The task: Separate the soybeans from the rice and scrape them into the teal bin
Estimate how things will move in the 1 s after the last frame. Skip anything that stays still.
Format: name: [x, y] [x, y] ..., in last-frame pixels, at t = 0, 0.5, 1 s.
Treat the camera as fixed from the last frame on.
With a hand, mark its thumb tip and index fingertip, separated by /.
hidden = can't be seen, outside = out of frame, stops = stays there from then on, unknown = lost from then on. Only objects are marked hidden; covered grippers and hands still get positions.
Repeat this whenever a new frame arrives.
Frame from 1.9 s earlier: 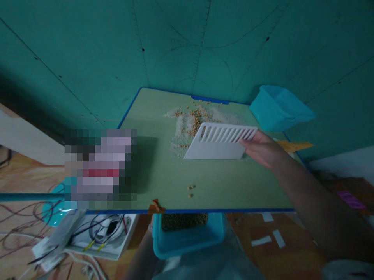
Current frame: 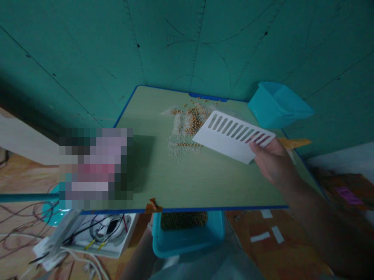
white slotted plastic scraper: [233, 137] [200, 129] [200, 134]
right hand: [247, 141]/[246, 129] [216, 129]/[216, 122] [216, 133]/[216, 125]

